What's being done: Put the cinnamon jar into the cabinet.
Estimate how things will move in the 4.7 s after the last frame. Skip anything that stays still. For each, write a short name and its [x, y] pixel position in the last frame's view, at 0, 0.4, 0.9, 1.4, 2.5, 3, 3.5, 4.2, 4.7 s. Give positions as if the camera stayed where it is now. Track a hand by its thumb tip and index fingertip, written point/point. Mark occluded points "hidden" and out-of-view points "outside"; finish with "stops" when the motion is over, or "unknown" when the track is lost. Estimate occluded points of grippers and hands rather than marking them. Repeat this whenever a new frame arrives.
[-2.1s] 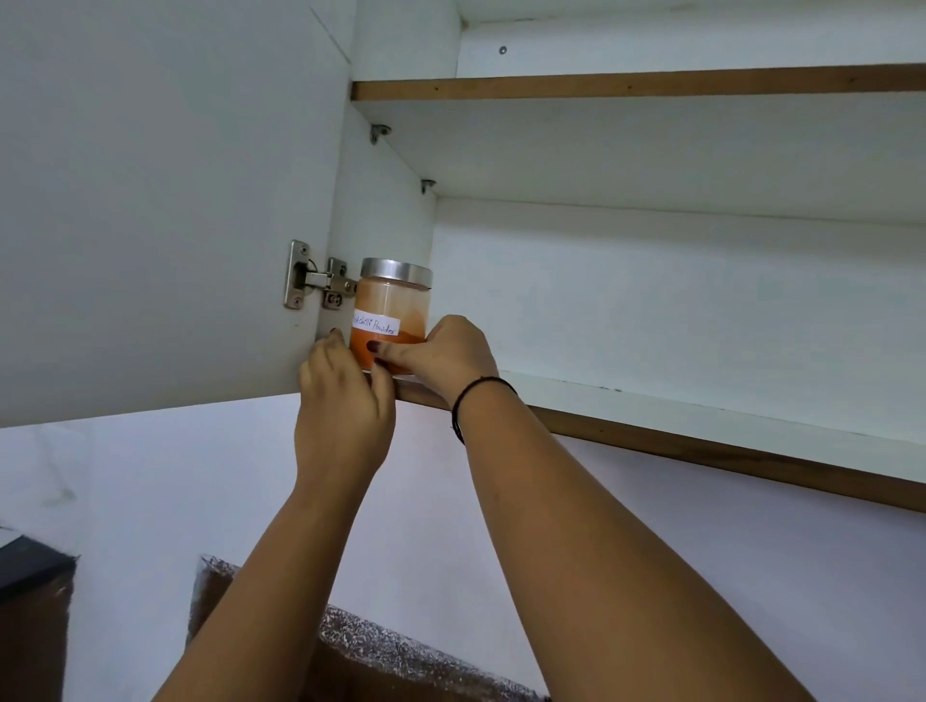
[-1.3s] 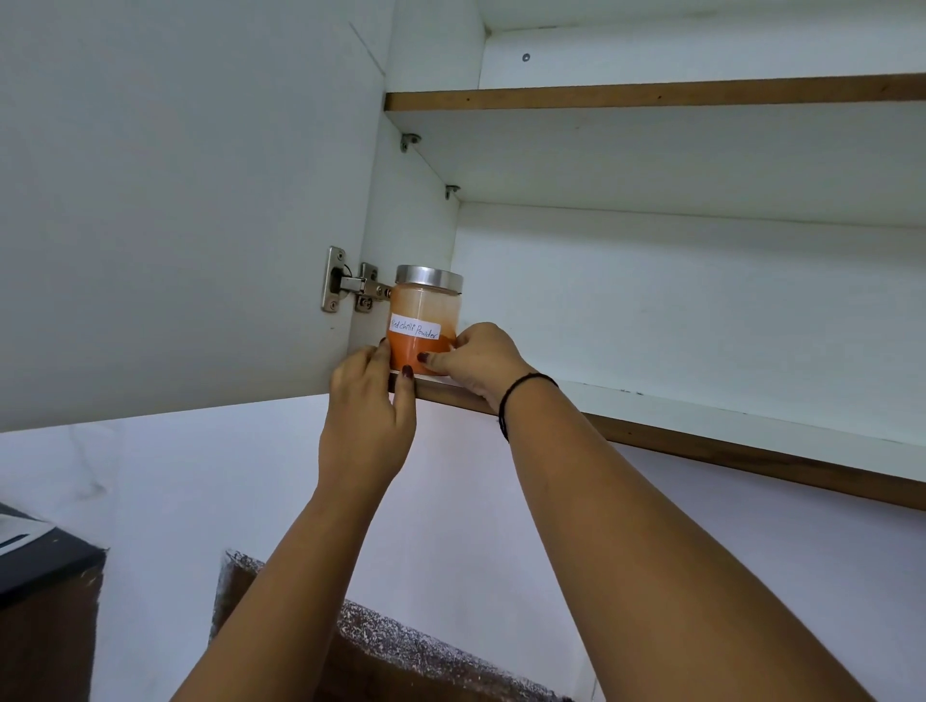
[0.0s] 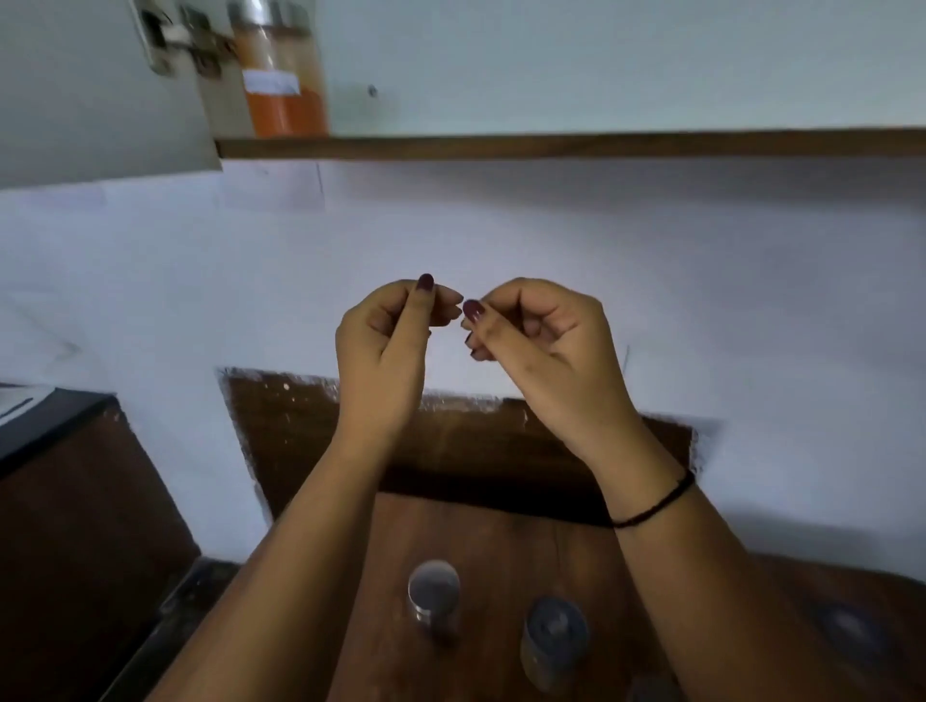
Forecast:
cinnamon jar with steel lid: hidden outside outside outside [496, 651] [517, 578] [548, 549] [606, 560] [656, 553]
left hand: [417, 284]/[452, 301] [482, 451]/[502, 459] [465, 647]/[474, 641] outside [427, 574]/[474, 561] [439, 518]/[497, 519] [447, 488]/[468, 529] [530, 525]/[536, 518] [536, 506]/[563, 517]
right hand: [476, 307]/[467, 319] [550, 474]/[544, 482] [490, 665]/[490, 653] outside/[449, 692] [465, 548]/[464, 506] [517, 579]/[485, 523] [507, 560]/[510, 497] [553, 546]/[546, 493] [593, 562]/[561, 507]

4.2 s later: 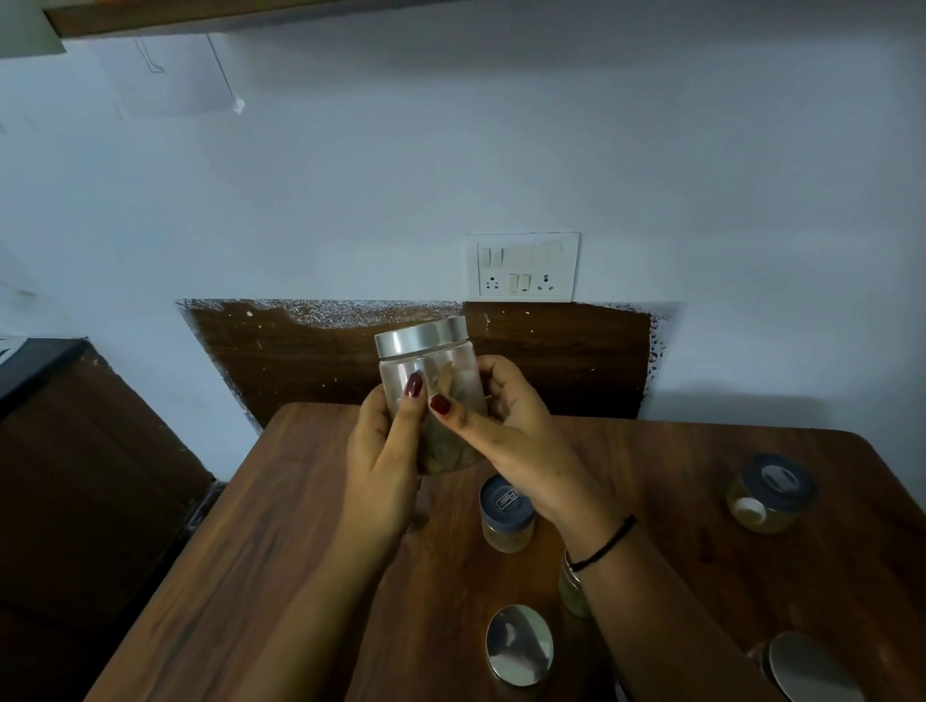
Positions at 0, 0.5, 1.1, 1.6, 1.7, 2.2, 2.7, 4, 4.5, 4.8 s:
cinnamon jar with steel lid: [433, 395] [471, 381] [575, 408] [720, 450] [737, 447] [736, 439] [680, 425] [737, 420] [708, 420] [682, 411]
left hand: [414, 391]/[435, 389] [416, 372]/[454, 384] [481, 384]/[508, 381] [542, 406]/[586, 400] [549, 399]/[587, 383] [539, 404]/[599, 398] [580, 411]/[556, 385] [598, 410]/[563, 375] [603, 445]/[552, 385] [575, 440]/[534, 376]
right hand: [434, 406]/[447, 367] [468, 415]/[457, 377] [540, 440]/[521, 391] [631, 465]/[588, 410] [646, 457]/[595, 407] [638, 455]/[600, 412] [595, 459]/[582, 390] [644, 450]/[622, 381] [648, 442]/[618, 380] [616, 441]/[594, 382]

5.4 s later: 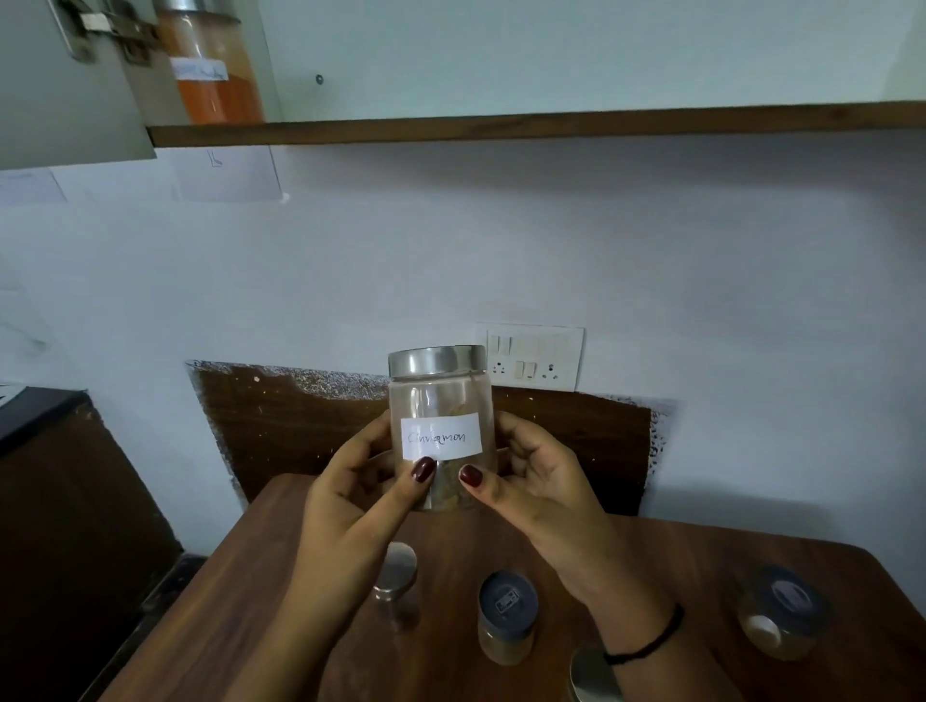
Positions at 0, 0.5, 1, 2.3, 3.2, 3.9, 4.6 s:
cinnamon jar with steel lid: [441, 427] [350, 324] [261, 136] [277, 52] stops
left hand: [422, 479]/[414, 417] [332, 358]/[320, 307] [228, 161]/[216, 120] [263, 88]/[244, 59] [262, 84]/[257, 94] [258, 79]/[263, 102] [245, 65]/[254, 86]
right hand: [459, 474]/[467, 413] [354, 368]/[375, 312] [277, 183]/[294, 131] [284, 80]/[318, 83] [288, 89]/[334, 89] [298, 87]/[342, 125] [322, 84]/[339, 113]

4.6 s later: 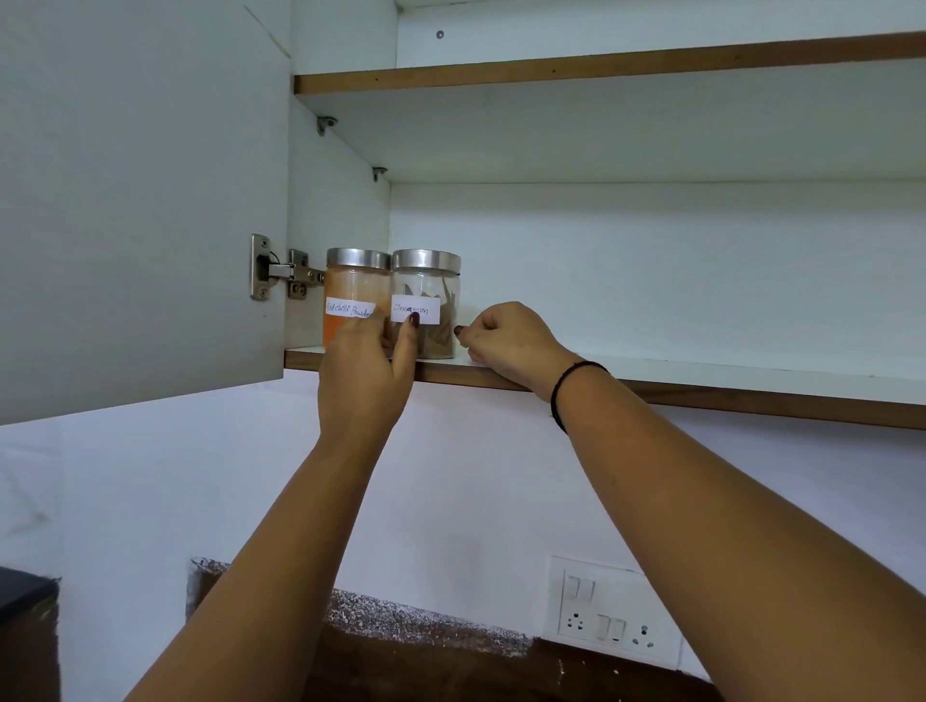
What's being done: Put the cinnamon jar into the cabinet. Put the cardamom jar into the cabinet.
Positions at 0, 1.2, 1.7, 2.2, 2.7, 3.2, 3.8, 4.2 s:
left hand: [405, 314]/[398, 325] [537, 631]/[557, 640] outside outside outside outside outside outside
right hand: [462, 328]/[471, 352] [572, 682]/outside outside outside outside outside outside outside

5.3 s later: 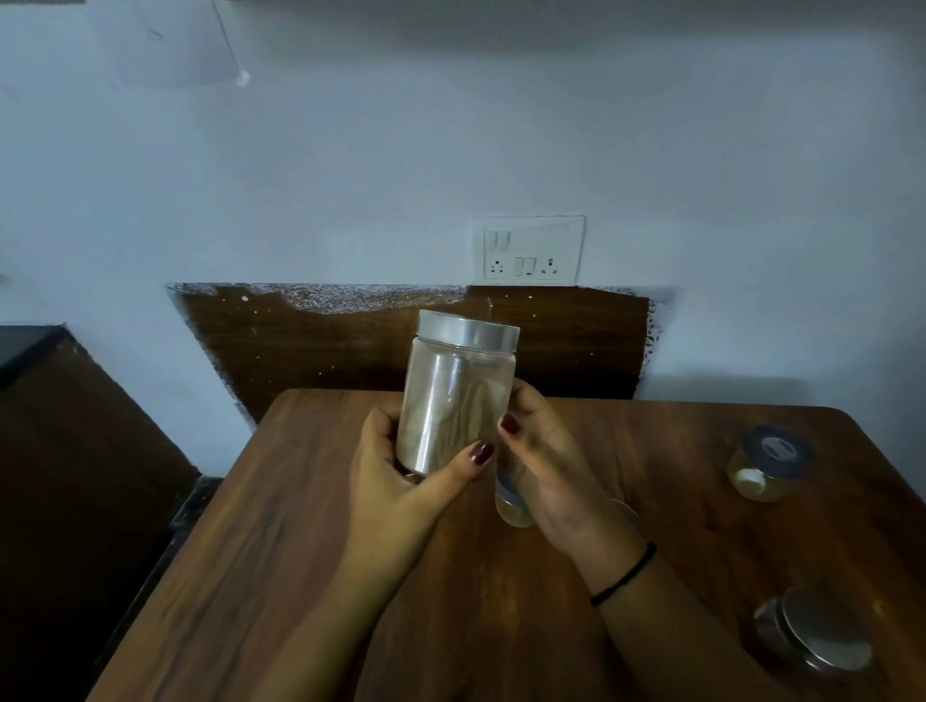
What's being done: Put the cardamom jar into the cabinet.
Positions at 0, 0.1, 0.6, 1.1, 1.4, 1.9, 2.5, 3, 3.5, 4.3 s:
cinnamon jar with steel lid: [456, 397] [443, 396] [477, 381] [503, 365] [514, 358] [549, 366] [536, 365] [531, 357] [518, 285] outside
left hand: [486, 457]/[434, 409] [481, 450]/[418, 415] [417, 402]/[466, 397] [499, 403]/[497, 395] [511, 405]/[485, 389] [473, 375]/[502, 397] [484, 371]/[520, 381] [498, 366]/[513, 377] [458, 319]/[486, 296] [407, 18]/outside
right hand: [488, 419]/[476, 380] [472, 419]/[466, 383] [504, 398]/[492, 372] [543, 358]/[507, 362] [551, 364]/[545, 329] [564, 370]/[556, 343] [576, 362]/[552, 348] [535, 409]/[539, 351] [509, 353]/[528, 288] [426, 26]/outside

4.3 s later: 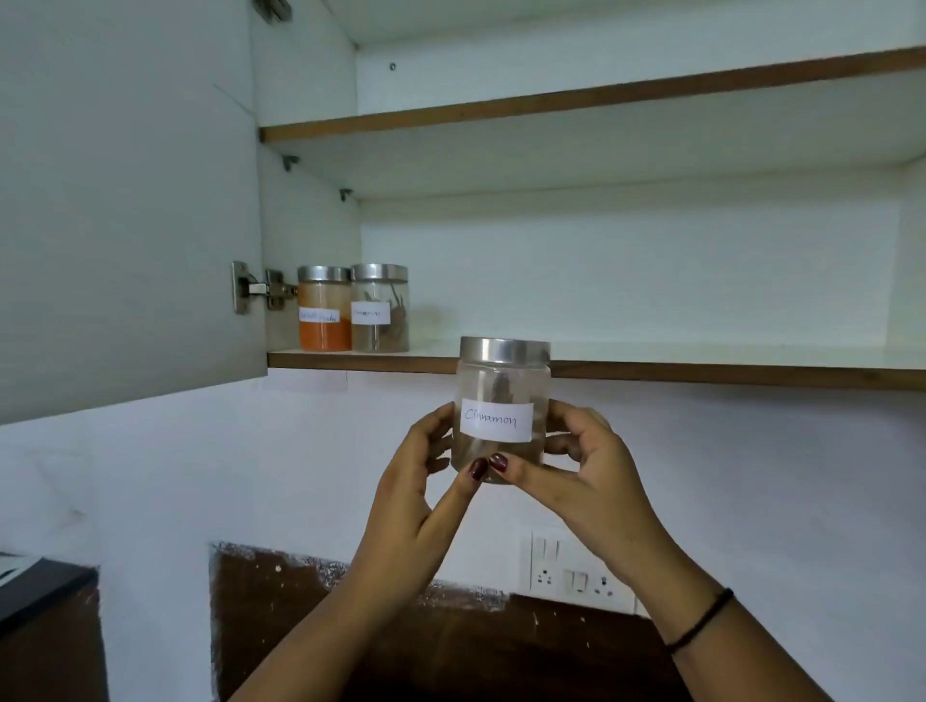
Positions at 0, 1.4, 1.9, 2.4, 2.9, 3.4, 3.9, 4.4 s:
cinnamon jar with steel lid: [501, 410] [451, 308] [451, 309] [445, 310] [443, 309] [438, 308] stops
left hand: [486, 465]/[461, 401] [432, 343]/[421, 307] [434, 344]/[423, 319] [437, 352]/[413, 320] [437, 349]/[417, 323] [437, 336]/[413, 316] stops
right hand: [498, 459]/[521, 402] [448, 340]/[466, 333] [455, 337]/[481, 323] [454, 332]/[476, 330] [447, 334]/[478, 322] [447, 330]/[470, 319] stops

